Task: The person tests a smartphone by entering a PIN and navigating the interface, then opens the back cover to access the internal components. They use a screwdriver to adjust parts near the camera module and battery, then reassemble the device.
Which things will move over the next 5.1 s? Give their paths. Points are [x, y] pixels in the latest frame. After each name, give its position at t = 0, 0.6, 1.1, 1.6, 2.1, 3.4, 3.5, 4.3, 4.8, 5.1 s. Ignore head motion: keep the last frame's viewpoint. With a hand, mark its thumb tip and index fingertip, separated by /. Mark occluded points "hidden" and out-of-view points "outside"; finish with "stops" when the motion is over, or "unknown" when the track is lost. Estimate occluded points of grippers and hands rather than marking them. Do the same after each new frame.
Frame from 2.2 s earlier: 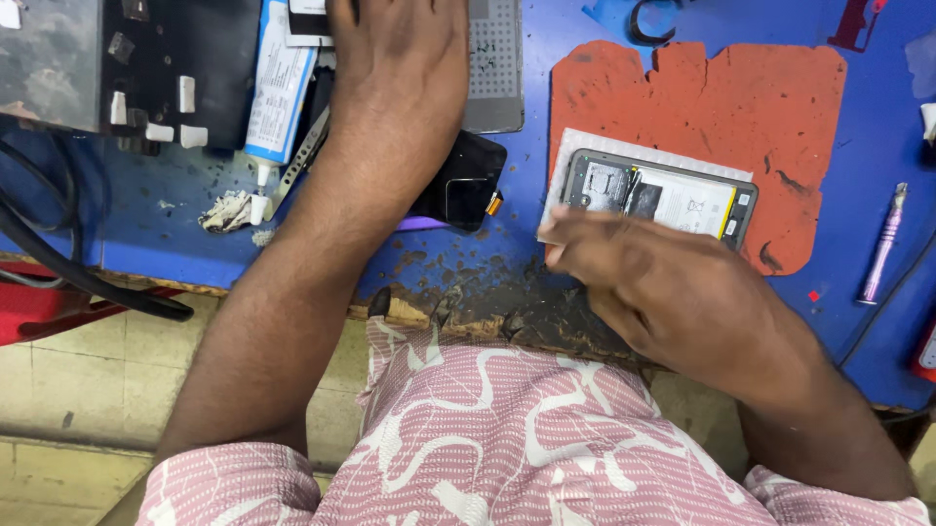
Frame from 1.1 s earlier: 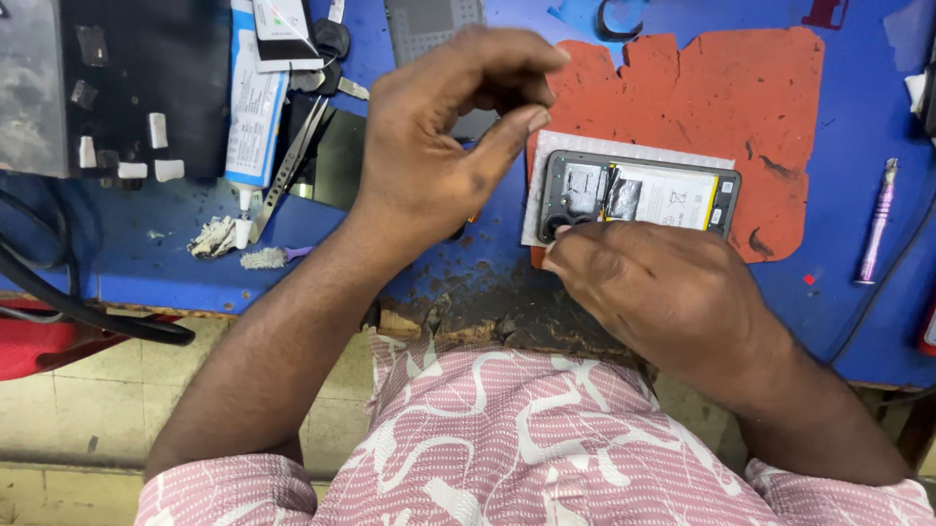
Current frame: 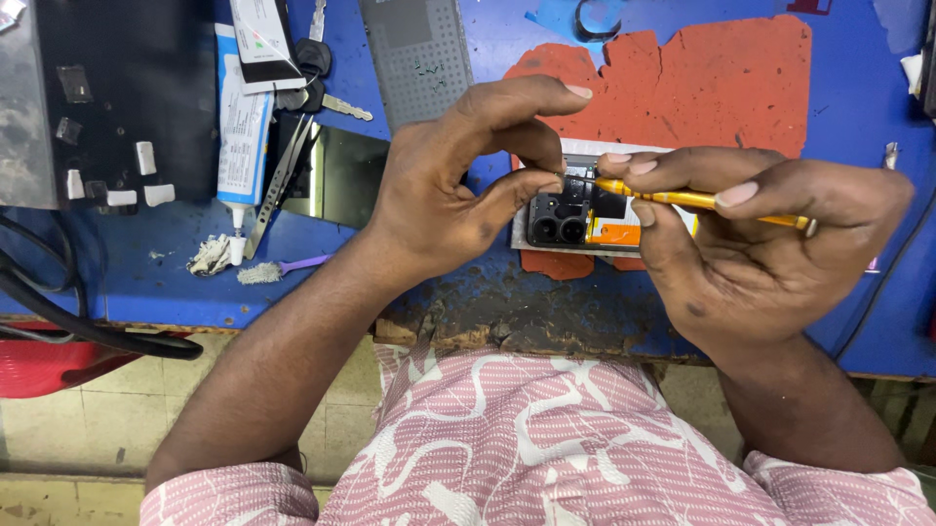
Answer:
gold precision screwdriver: [695, 200] [662, 260] [630, 261] [597, 243] [586, 240] [604, 247] [613, 243] [690, 211] [678, 214] [657, 215]
left hand: [565, 180]/[558, 104] [537, 180]/[496, 39] [418, 53]/[413, 44] [370, 16]/[375, 25] [402, 77]/[399, 51] [493, 94]/[468, 46] [506, 108]/[481, 51] [568, 184]/[541, 112] [594, 245]/[584, 115] [450, 50]/[425, 34]
right hand: [656, 200]/[749, 185] [628, 260]/[663, 259] [614, 262]/[647, 255] [605, 270]/[629, 248] [598, 272]/[613, 241] [603, 263]/[615, 244] [590, 260]/[621, 245] [658, 216]/[736, 207] [642, 217]/[697, 194] [621, 213]/[671, 196]

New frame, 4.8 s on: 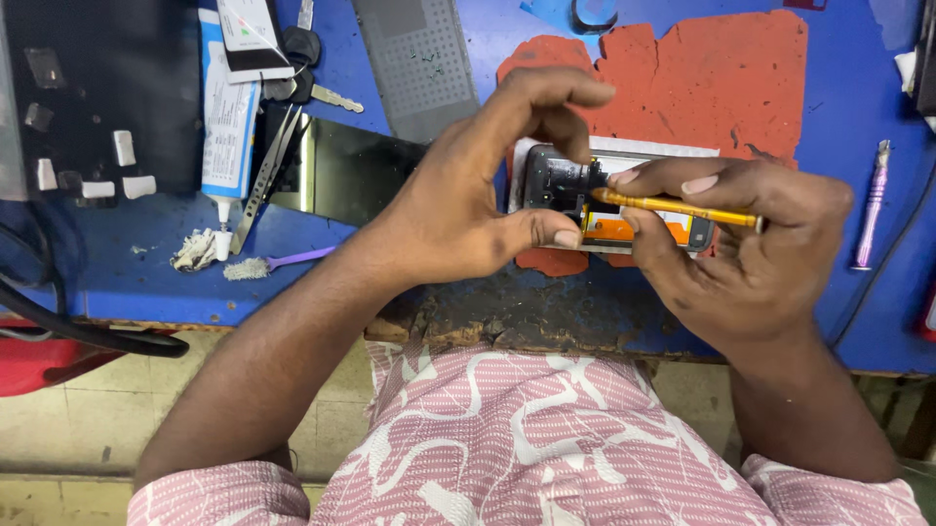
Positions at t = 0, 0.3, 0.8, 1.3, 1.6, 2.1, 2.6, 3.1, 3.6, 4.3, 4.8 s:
gold precision screwdriver: [673, 207] [652, 208] [623, 206] [595, 204] [621, 192] [623, 198] [693, 170] [702, 197] [693, 194] [613, 224] [563, 243]
left hand: [588, 240]/[578, 105] [439, 37]/[413, 21] [376, 9]/[363, 12] [397, 46]/[393, 34] [399, 57]/[392, 40] [452, 70]/[443, 54] [543, 149]/[519, 104] [562, 184]/[544, 112] [566, 186]/[549, 122] [381, 13]/[399, 42] [400, 40]/[385, 30]
right hand: [637, 211]/[693, 188] [616, 207]/[667, 190] [599, 215]/[626, 188] [595, 203]/[616, 176] [593, 192]/[616, 156] [595, 206]/[615, 179] [649, 174]/[714, 140] [669, 199]/[748, 178] [650, 197]/[719, 195] [589, 253]/[611, 258] [561, 269]/[569, 251]

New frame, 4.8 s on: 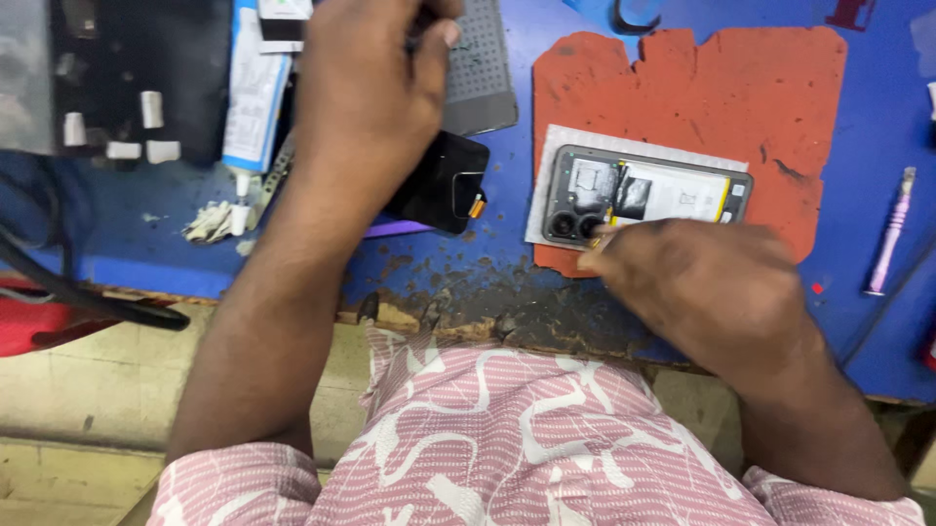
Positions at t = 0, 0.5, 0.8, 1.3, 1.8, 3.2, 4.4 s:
gold precision screwdriver: [597, 243] [583, 227] [619, 233] [605, 235] [737, 200] [624, 213] [619, 191]
left hand: [447, 24]/[434, 13] [437, 39]/[436, 17] [443, 53]/[443, 28] [563, 128]/[552, 95] [593, 176]/[588, 117] outside/[440, 5] [455, 40]/[459, 2]
right hand: [591, 269]/[605, 250] [580, 253]/[600, 224] [579, 238]/[612, 215] [584, 263]/[599, 234] [698, 196]/[797, 177] [597, 217]/[627, 200] [577, 204]/[598, 171]

